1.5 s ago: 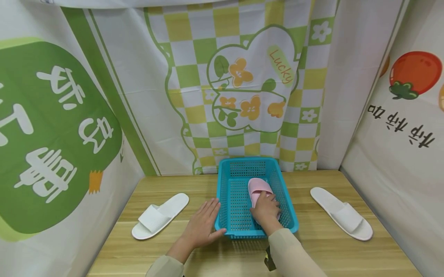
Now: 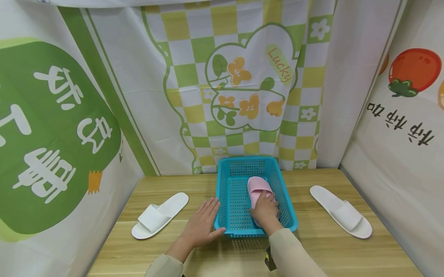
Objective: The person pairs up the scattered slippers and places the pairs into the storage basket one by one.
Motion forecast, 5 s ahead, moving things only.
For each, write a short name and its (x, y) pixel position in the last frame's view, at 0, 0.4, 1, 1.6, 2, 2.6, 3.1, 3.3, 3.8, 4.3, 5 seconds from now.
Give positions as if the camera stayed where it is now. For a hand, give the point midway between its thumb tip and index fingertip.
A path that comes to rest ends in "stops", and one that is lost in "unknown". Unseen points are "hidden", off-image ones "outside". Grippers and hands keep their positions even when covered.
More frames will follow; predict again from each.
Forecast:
right hand: (251, 199) (251, 196) (250, 189) (257, 183) (264, 184) (278, 189) (298, 190) (306, 190) (321, 193) (328, 199) (331, 208)

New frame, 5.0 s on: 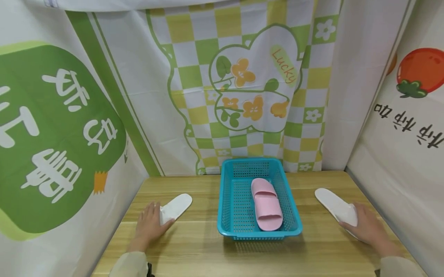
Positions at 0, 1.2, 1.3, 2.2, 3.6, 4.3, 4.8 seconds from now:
white slipper: (165, 214) (165, 214) (165, 214) (164, 215) (166, 212) (169, 209) (171, 207)
white slipper: (345, 213) (345, 214) (345, 214) (345, 213) (347, 208) (346, 202) (343, 197)
right hand: (337, 211) (337, 213) (337, 213) (338, 212) (339, 208) (338, 202) (336, 198)

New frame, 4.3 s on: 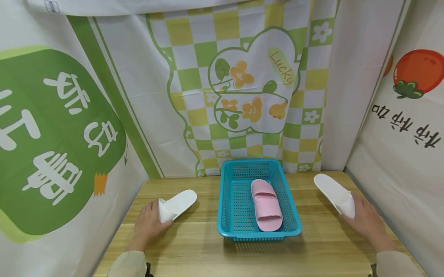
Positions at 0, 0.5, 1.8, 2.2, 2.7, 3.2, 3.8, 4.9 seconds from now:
white slipper: (169, 210) (171, 208) (177, 198) (178, 196) (184, 192) (193, 191) (206, 192) (218, 192)
white slipper: (344, 202) (341, 197) (336, 183) (333, 182) (329, 179) (324, 178) (318, 180) (307, 185)
left hand: (160, 208) (163, 206) (169, 198) (170, 196) (175, 192) (183, 192) (195, 192) (206, 192)
right hand: (337, 202) (336, 198) (334, 188) (332, 187) (328, 185) (324, 183) (315, 186) (305, 190)

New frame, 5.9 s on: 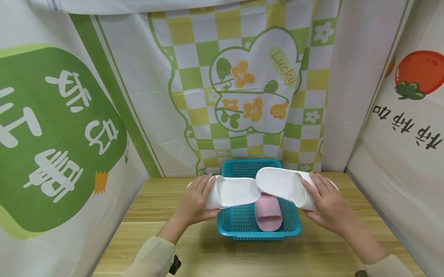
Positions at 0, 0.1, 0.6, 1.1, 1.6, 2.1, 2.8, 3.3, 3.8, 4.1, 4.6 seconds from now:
white slipper: (224, 192) (225, 192) (228, 193) (231, 193) (232, 194) (233, 194) (234, 194) stops
white slipper: (297, 189) (296, 189) (292, 190) (288, 192) (286, 193) (284, 193) (279, 195) (276, 197) (272, 198) (270, 199) (267, 199)
left hand: (212, 193) (213, 193) (215, 193) (219, 194) (221, 194) (222, 194) (225, 195) (227, 195) (229, 196) stops
right hand: (296, 192) (295, 193) (290, 196) (287, 197) (284, 198) (282, 198) (277, 200) (273, 202) (268, 203) (266, 203) (264, 204)

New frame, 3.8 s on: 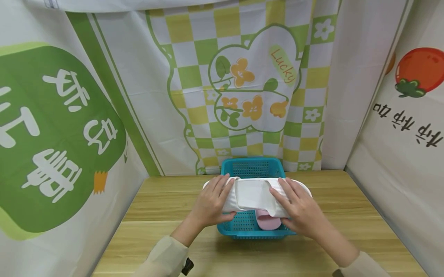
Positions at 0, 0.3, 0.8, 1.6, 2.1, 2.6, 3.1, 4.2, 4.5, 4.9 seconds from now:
white slipper: (234, 194) (234, 195) (236, 196) (239, 197) (240, 198) (242, 200) stops
white slipper: (272, 197) (270, 198) (267, 198) (264, 199) (262, 200) (261, 201) (261, 201) (260, 203) stops
left hand: (229, 195) (230, 195) (231, 195) (235, 198) (236, 199) stops
right hand: (268, 202) (266, 202) (263, 203) (260, 204) (259, 205) (257, 206) (254, 206) (249, 207) (251, 208) (254, 212)

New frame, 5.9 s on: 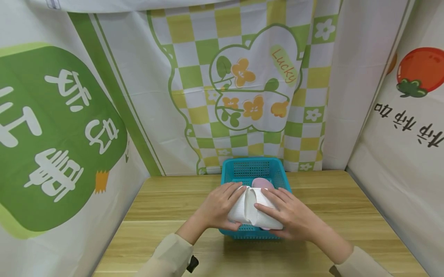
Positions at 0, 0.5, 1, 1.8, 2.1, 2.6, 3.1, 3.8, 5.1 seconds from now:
white slipper: (242, 205) (242, 205) (242, 204) (241, 199) (241, 197) (243, 191) (245, 186) (245, 182) (245, 175)
white slipper: (261, 208) (261, 208) (261, 207) (260, 205) (260, 204) (263, 201) (265, 198) (264, 196) (261, 191)
left hand: (238, 203) (238, 203) (238, 203) (236, 200) (234, 200) (231, 199) (226, 203) (219, 208) (219, 215)
right hand: (255, 216) (253, 216) (253, 216) (252, 213) (252, 212) (254, 209) (256, 205) (256, 202) (250, 192)

